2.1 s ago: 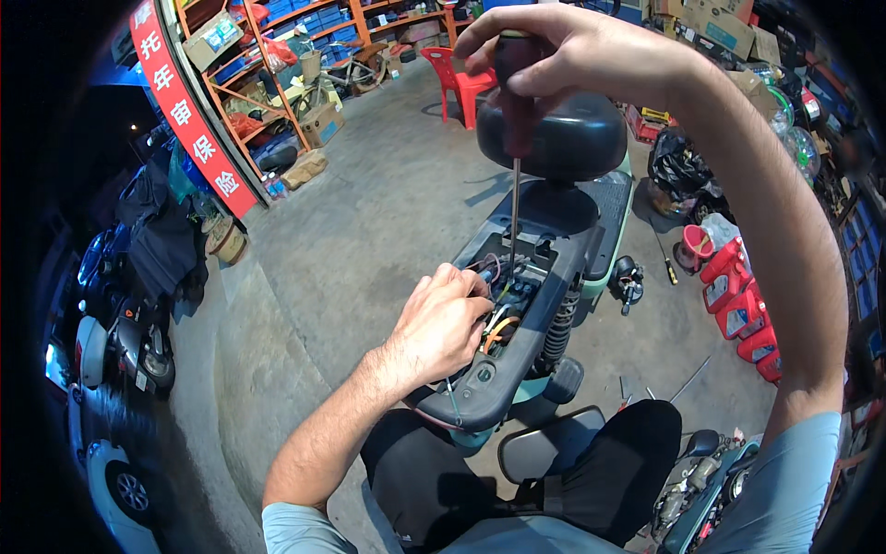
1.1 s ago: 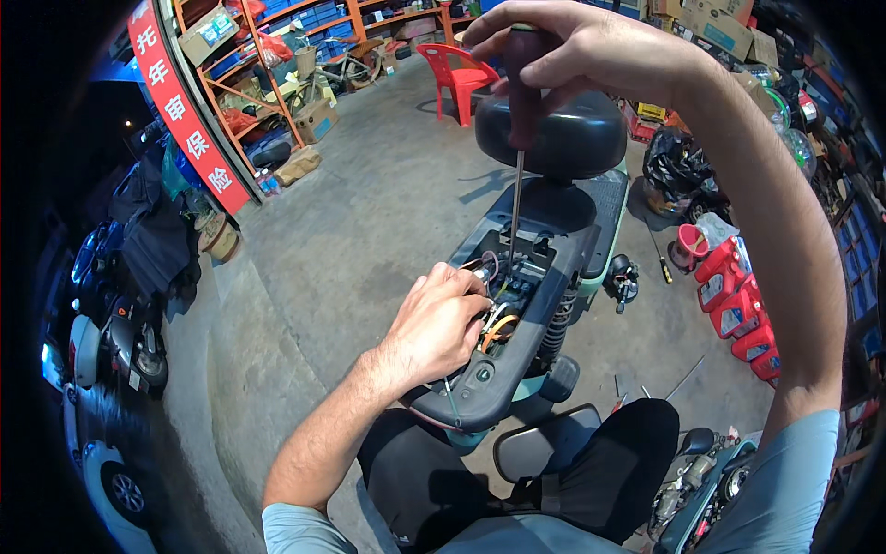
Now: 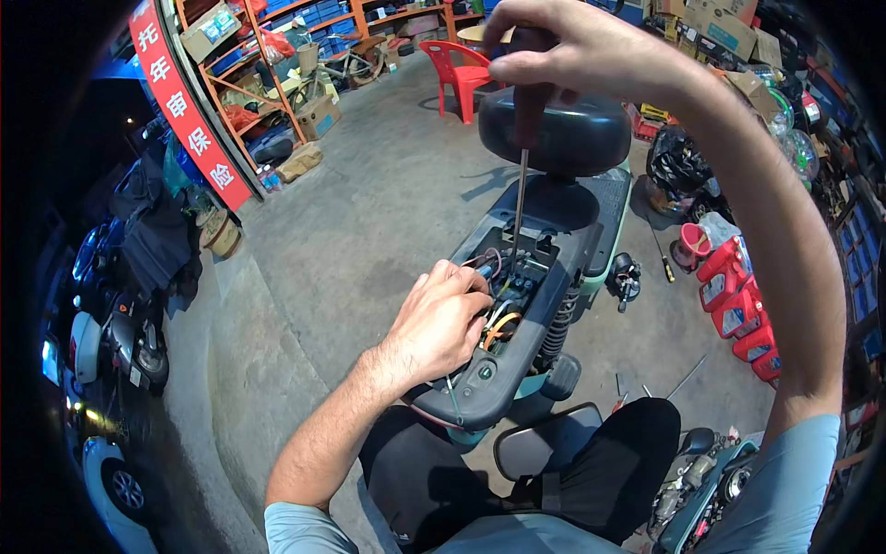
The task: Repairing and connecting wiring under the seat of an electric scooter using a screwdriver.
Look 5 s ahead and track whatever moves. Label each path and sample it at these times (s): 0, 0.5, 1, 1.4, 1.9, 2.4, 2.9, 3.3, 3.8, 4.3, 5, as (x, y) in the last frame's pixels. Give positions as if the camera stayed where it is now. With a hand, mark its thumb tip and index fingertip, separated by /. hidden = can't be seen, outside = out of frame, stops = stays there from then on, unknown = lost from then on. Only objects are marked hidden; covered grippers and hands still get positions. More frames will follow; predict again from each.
right hand: (536, 74)/(492, 41) (519, 70)/(484, 51) (478, 50)/(477, 48) (488, 77)/(473, 58) (525, 76)/(497, 53) (490, 60)/(478, 42) (506, 61)/(483, 47) (499, 62)/(490, 55) (480, 56)/(486, 47) (491, 55)/(481, 37) (510, 81)/(507, 61)

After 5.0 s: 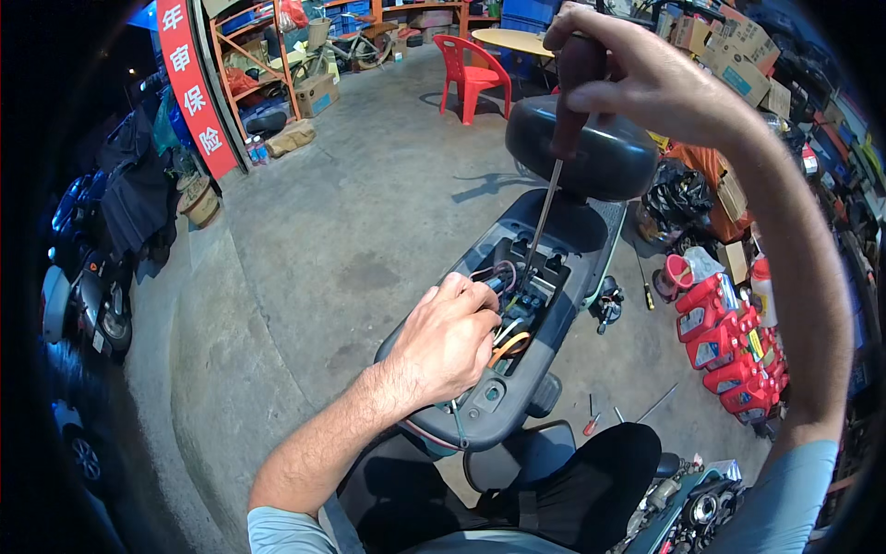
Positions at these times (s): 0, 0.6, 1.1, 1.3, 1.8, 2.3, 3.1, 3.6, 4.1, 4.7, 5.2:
long screwdriver with dark red handle: (559, 159) (565, 155) (560, 150) (573, 151) (579, 152) (583, 152) (698, 147) (667, 410) hidden hidden hidden
thin grey wire with green tip: (457, 415) (457, 415) (457, 415) (457, 415) (457, 415) (457, 415) (457, 415) (457, 415) (465, 369) (440, 331) (425, 307)
left hand: (484, 334)/(490, 322) (487, 335)/(494, 323) (489, 336)/(495, 325) (489, 335)/(496, 324) (486, 336)/(494, 321) (484, 335)/(493, 323) (493, 326)/(501, 313) (412, 381)/(430, 358) (430, 434)/(444, 420) (401, 274)/(403, 271) (391, 253)/(397, 257)
right hand: (579, 91)/(575, 68) (579, 100)/(568, 74) (561, 86)/(540, 71) (580, 90)/(568, 73) (585, 104)/(591, 79) (602, 111)/(614, 85) (760, 99)/(756, 84) (654, 433)/(657, 436) (622, 450)/(622, 455) (644, 413)/(646, 410) (671, 342)/(671, 332)

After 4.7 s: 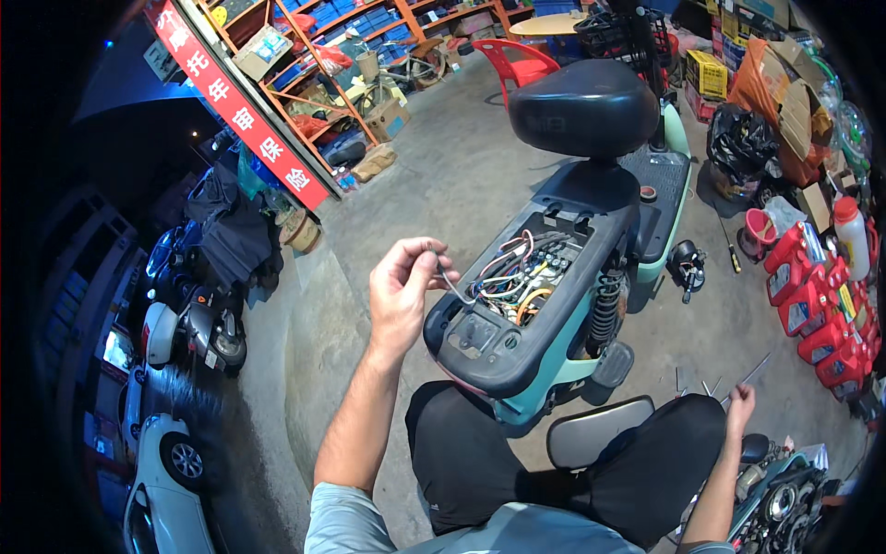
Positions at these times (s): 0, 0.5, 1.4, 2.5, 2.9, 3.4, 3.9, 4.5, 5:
mint green electric scooter: (576, 226) (576, 226) (576, 226) (576, 226) (576, 226) (602, 230) (616, 230) (636, 200) (624, 203)
thin grey wire with green tip: (454, 288) (449, 273) (490, 253) hidden hidden hidden hidden hidden hidden
left hand: (431, 252)/(439, 251) (427, 239)/(437, 242) (494, 233)/(499, 226) (516, 294)/(513, 285) (497, 300)/(491, 293) (490, 307)/(486, 305) (526, 319)/(523, 314) (589, 264)/(582, 256) (569, 271)/(562, 264)
right hand: (735, 389)/(737, 386) (726, 296)/(725, 285) (540, 254)/(543, 264) (570, 247)/(567, 241) (595, 258)/(590, 274) (576, 265)/(564, 286) (610, 268)/(601, 283) (646, 215)/(629, 236) (631, 222)/(622, 242)

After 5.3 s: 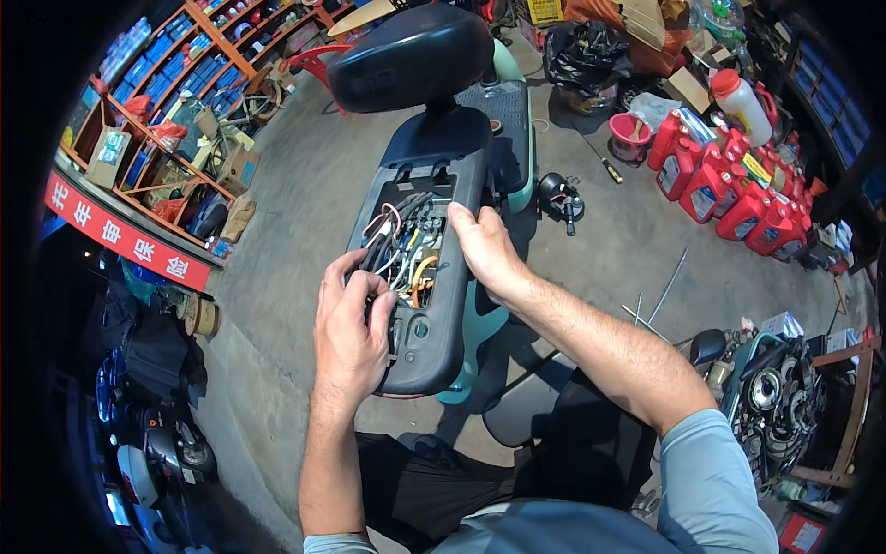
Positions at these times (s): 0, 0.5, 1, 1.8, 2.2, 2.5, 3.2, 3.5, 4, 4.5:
mint green electric scooter: (438, 180) (442, 180) (442, 175) (428, 176) (441, 180) (430, 197) (422, 197) (414, 198) (429, 194) (437, 201)
left hand: (386, 293)/(378, 289) (396, 288)/(388, 284) (396, 287)/(386, 287) (379, 284)/(370, 284) (393, 288)/(385, 287) (373, 318)/(365, 318) (363, 312)/(357, 313) (357, 313)/(352, 312) (372, 315)/(365, 313) (373, 321)/(367, 322)
right hand: (453, 204)/(465, 220) (463, 198)/(469, 219) (466, 201)/(473, 219) (455, 200)/(459, 219) (469, 202)/(469, 222) (451, 227)/(465, 244) (439, 224)/(453, 243) (434, 226)/(446, 246) (460, 225)/(464, 243) (459, 231)/(468, 247)

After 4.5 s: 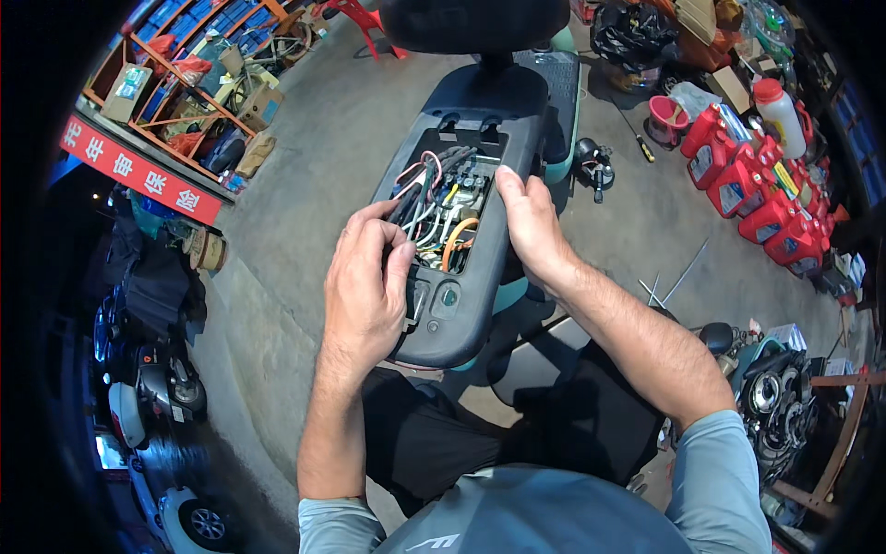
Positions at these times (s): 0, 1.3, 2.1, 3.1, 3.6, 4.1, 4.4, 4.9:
mint green electric scooter: (480, 136) (454, 154) (461, 153) stops
left hand: (400, 244)/(393, 245) (368, 277)/(363, 279) (372, 278)/(366, 277) (374, 280)/(366, 277) (377, 280)/(367, 278) stops
right hand: (498, 169)/(501, 190) (470, 199)/(476, 220) (464, 201)/(471, 217) (466, 201)/(469, 218) stops

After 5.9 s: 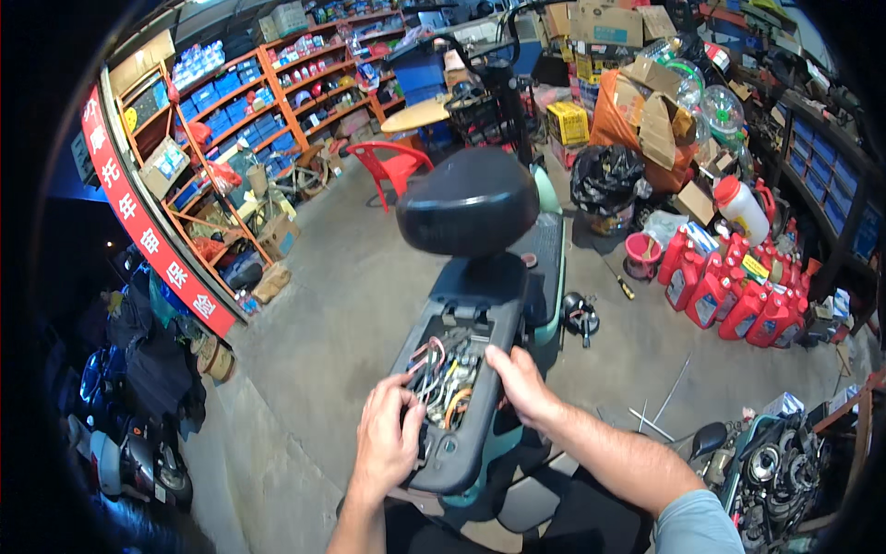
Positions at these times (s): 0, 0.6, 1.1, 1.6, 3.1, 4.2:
mint green electric scooter: (479, 316) (486, 292) (485, 297) (493, 297) (474, 296) (470, 295)
thin grey wire with green tip: hidden hidden hidden hidden (411, 354) (390, 344)
left hand: (421, 407)/(413, 405) (440, 368)/(433, 368) (437, 372)/(431, 371) (442, 376)/(436, 373) (412, 376)/(408, 378) (398, 363)/(400, 362)
right hand: (489, 347)/(486, 363) (504, 313)/(500, 332) (505, 316)/(499, 334) (512, 322)/(506, 336) (478, 324)/(485, 342) (485, 342)/(485, 363)

